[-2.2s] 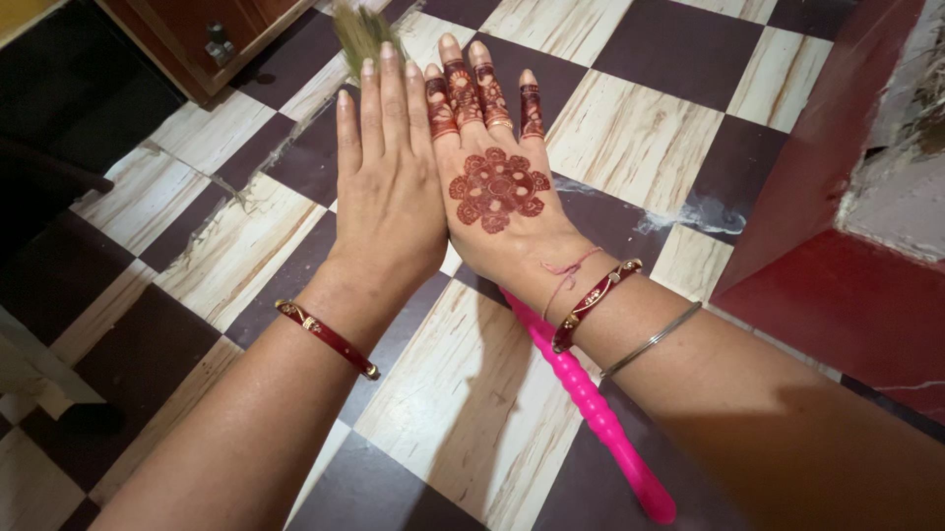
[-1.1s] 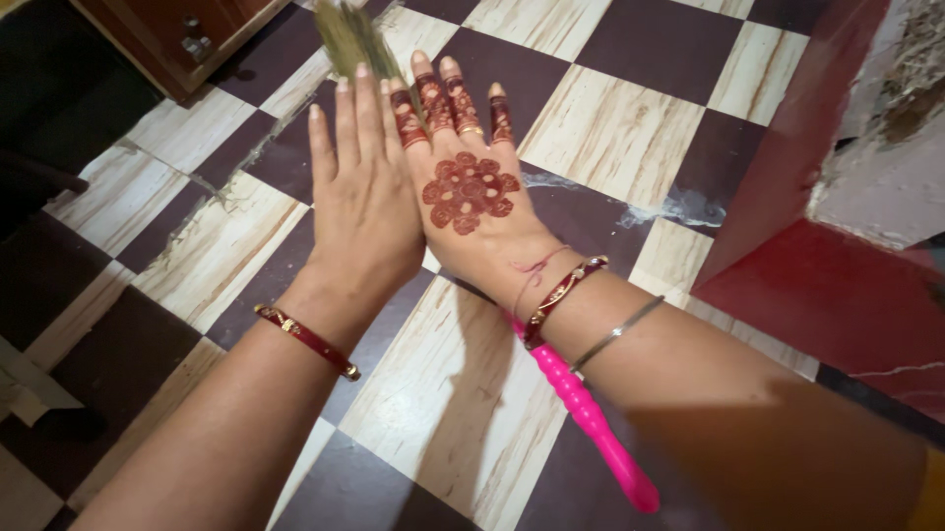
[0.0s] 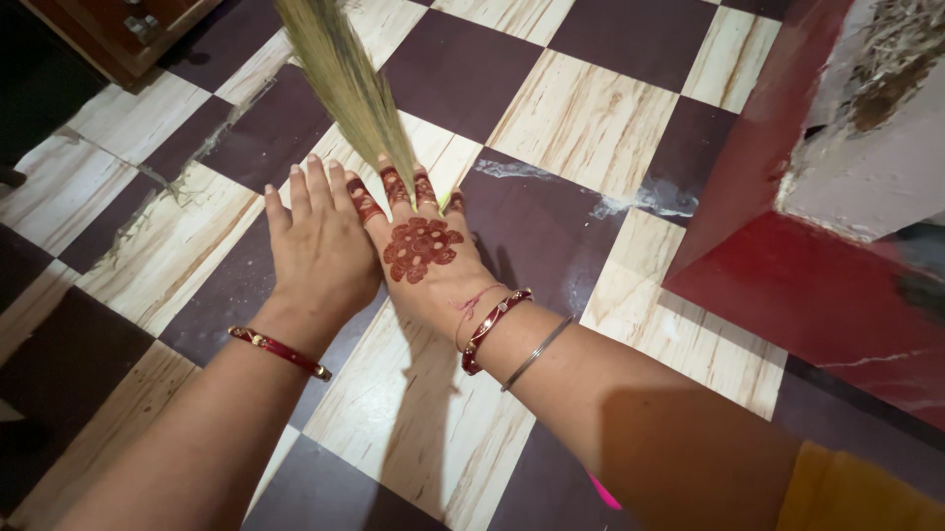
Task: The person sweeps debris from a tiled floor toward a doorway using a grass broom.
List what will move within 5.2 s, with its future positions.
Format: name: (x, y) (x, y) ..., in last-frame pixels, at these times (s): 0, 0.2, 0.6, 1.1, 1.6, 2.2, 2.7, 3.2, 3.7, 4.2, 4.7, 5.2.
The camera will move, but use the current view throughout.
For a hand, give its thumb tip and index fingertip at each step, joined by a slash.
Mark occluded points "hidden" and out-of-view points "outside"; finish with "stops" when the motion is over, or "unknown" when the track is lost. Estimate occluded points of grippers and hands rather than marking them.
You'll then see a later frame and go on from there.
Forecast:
grass broom with pink handle: (422, 217) (422, 217) (422, 217) (422, 217) (425, 225) (388, 241) (375, 209) (382, 195) (353, 239) (329, 292) (324, 312) (343, 314)
left hand: (361, 233)/(328, 163) (364, 239)/(323, 172) (389, 249)/(366, 189) (422, 268)/(392, 212) (427, 293)/(403, 243) (412, 317)/(369, 280) (393, 268)/(376, 265) (377, 253)/(390, 246) (380, 257)/(348, 273) (344, 281)/(325, 302) (343, 296)/(328, 313) (312, 280)/(307, 246)
right hand: (391, 247)/(356, 175) (386, 247)/(370, 186) (412, 276)/(396, 200) (456, 294)/(451, 243) (440, 311)/(428, 262) (410, 317)/(386, 270) (395, 265)/(408, 227) (395, 257)/(405, 241) (384, 305)/(402, 277) (396, 336)/(387, 302) (386, 348)/(389, 310) (405, 353)/(403, 310)

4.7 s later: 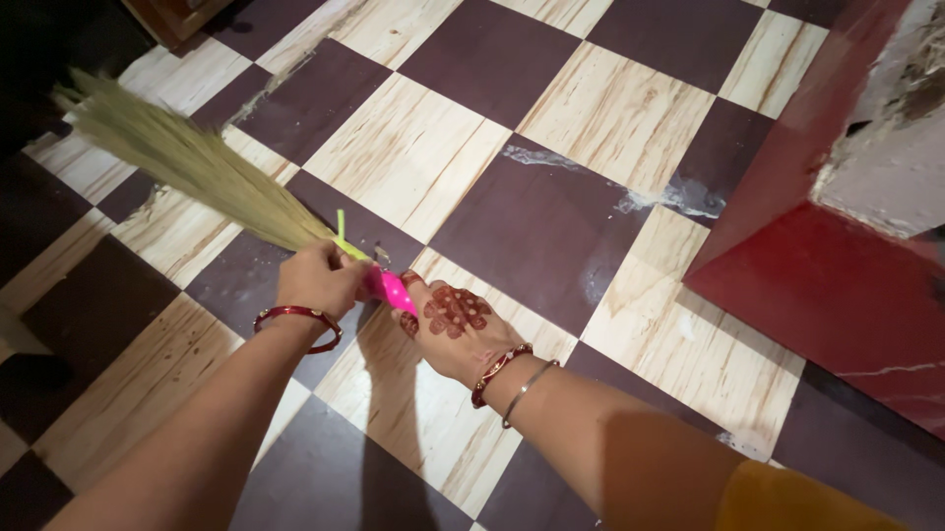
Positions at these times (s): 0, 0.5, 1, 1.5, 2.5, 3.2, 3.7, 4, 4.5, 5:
grass broom with pink handle: (351, 264) (368, 263) (398, 237) (401, 235) (441, 206) (461, 227) (431, 288) (458, 250) (426, 299) (469, 245)
left hand: (366, 260)/(351, 275) (340, 239)/(337, 206) (353, 261)/(342, 210) (367, 264)/(358, 212) (374, 246)/(368, 197) (380, 245)/(375, 195) (385, 240)/(385, 185) (376, 238)/(371, 185) (382, 237)/(378, 187) (380, 237)/(379, 186)
right hand: (405, 311)/(410, 276) (423, 318)/(424, 278) (437, 285)/(452, 259) (449, 271)/(449, 249) (473, 255)/(481, 223) (490, 270)/(500, 246) (479, 324)/(481, 288) (491, 299)/(504, 268) (473, 338)/(475, 299) (498, 294)/(511, 263)

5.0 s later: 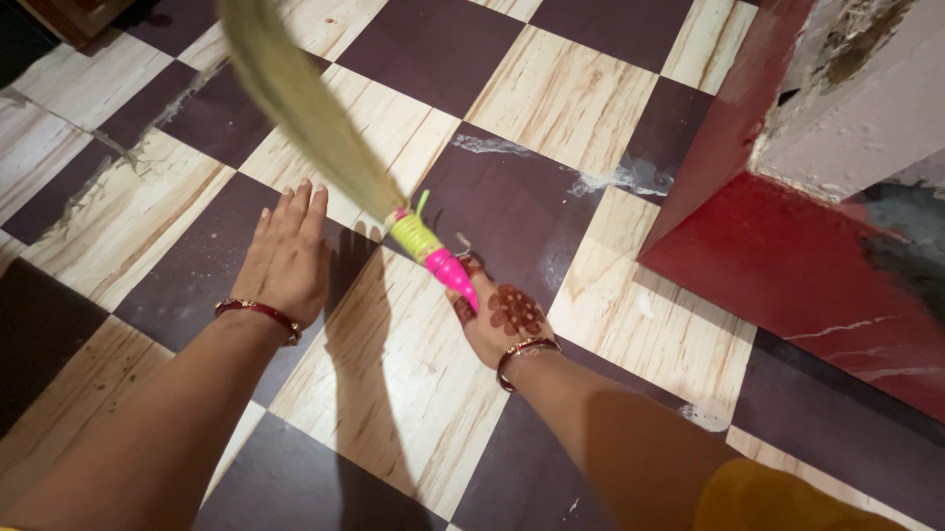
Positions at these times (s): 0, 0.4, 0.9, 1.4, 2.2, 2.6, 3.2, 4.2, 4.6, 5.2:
grass broom with pink handle: (419, 242) (398, 307) (448, 221) (403, 272) (459, 202) (410, 164) (451, 140) (430, 123) (505, 92) (437, 71)
left hand: (323, 240)/(317, 186) (338, 238)/(335, 186) (340, 237)/(335, 189) (352, 211)/(349, 163) (364, 188)/(368, 138) (353, 182)/(351, 134) (293, 162)/(285, 110) (362, 100)/(355, 54) (363, 87)/(363, 36) (380, 69)/(372, 31)
right hand: (452, 291)/(465, 258) (451, 342)/(450, 298) (471, 275)/(484, 253) (444, 313)/(453, 279) (437, 244)/(457, 250) (402, 219)/(424, 218) (430, 180)/(446, 185) (414, 163)/(435, 169) (473, 131)/(500, 143) (429, 115)/(447, 115)

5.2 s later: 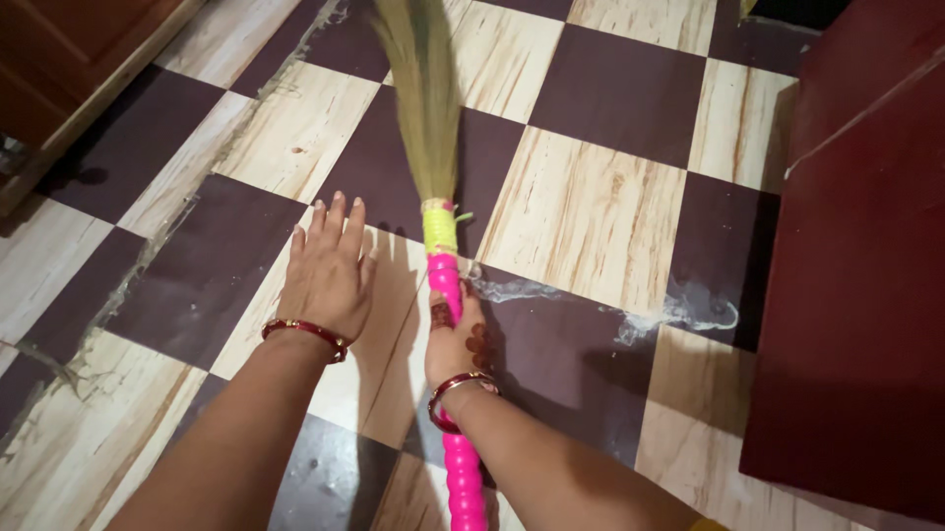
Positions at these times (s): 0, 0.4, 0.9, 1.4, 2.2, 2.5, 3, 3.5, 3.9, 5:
grass broom with pink handle: (440, 236) (504, 218) (423, 230) (532, 223) (576, 210) (506, 211) (448, 211) (498, 240) (411, 270) (383, 279)
left hand: (371, 252)/(355, 204) (362, 262)/(349, 213) (353, 269)/(338, 221) (324, 270)/(307, 216) (316, 269)/(295, 213) (326, 271)/(304, 217) (328, 273)/(310, 220) (318, 281)/(304, 227) (319, 282)/(306, 229) (356, 287)/(345, 237)
right hand: (440, 295)/(458, 281) (479, 266)/(504, 264) (428, 288)/(443, 272) (505, 272)/(519, 273) (549, 247)/(565, 252) (502, 264)/(519, 257) (445, 265)/(461, 255) (487, 296)/(507, 286) (426, 338)/(447, 306) (411, 337)/(424, 300)

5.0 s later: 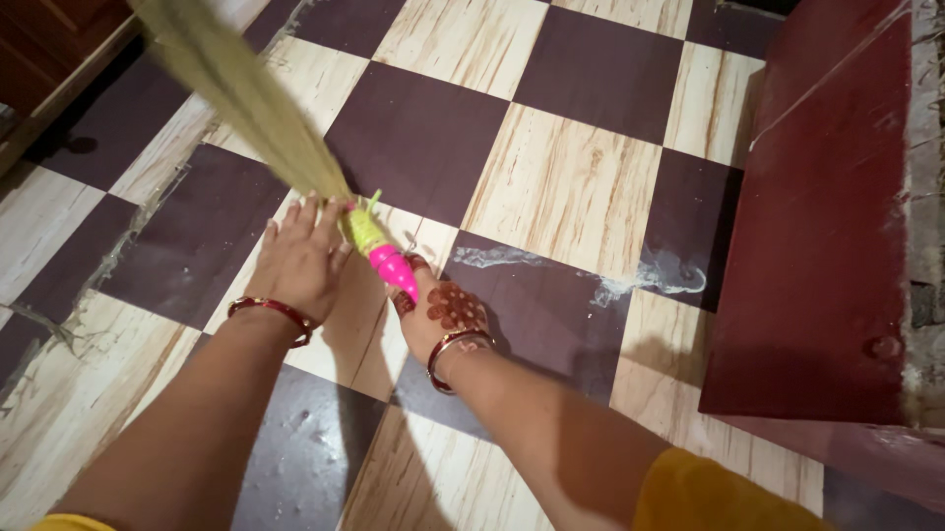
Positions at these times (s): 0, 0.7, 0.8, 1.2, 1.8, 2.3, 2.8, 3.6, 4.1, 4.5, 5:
grass broom with pink handle: (369, 235) (379, 226) (373, 242) (409, 193) (384, 222) (421, 155) (349, 214) (367, 186) (421, 194) (379, 198) (399, 214)
left hand: (344, 245)/(333, 198) (356, 232)/(344, 182) (360, 239)/(349, 190) (367, 238)/(357, 190) (349, 237)/(342, 189) (344, 235)/(333, 185) (331, 232)/(318, 187) (330, 229)/(319, 179) (328, 234)/(316, 185) stops
right hand: (395, 288)/(408, 257) (403, 292)/(417, 256) (402, 294)/(413, 263) (423, 240)/(439, 232) (411, 275)/(425, 253) (419, 228)/(450, 214) (382, 277)/(394, 259) (400, 265)/(415, 238) (444, 254)/(459, 236) (407, 270)/(423, 243) (432, 278)/(447, 255)

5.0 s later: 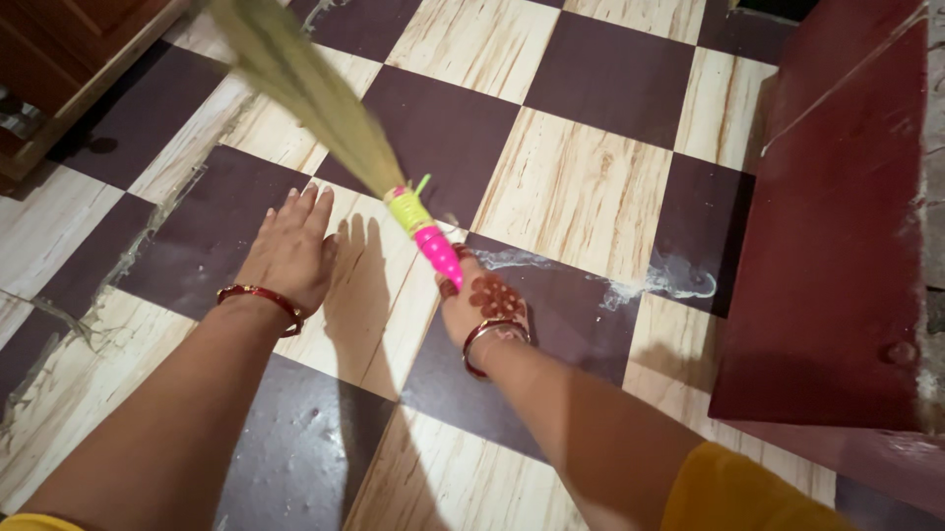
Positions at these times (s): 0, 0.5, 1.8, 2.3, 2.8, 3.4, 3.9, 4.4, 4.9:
grass broom with pink handle: (411, 214) (397, 198) (572, 213) (462, 188) (551, 199) (464, 195) (534, 192) (482, 206) (484, 184)
right hand: (443, 277)/(457, 255) (423, 272)/(441, 245) (531, 258)/(548, 263) (456, 251)/(471, 249) (513, 256)/(532, 257) (453, 257)/(467, 253) (504, 255)/(520, 257) (465, 269)/(479, 263) (470, 253)/(480, 260)

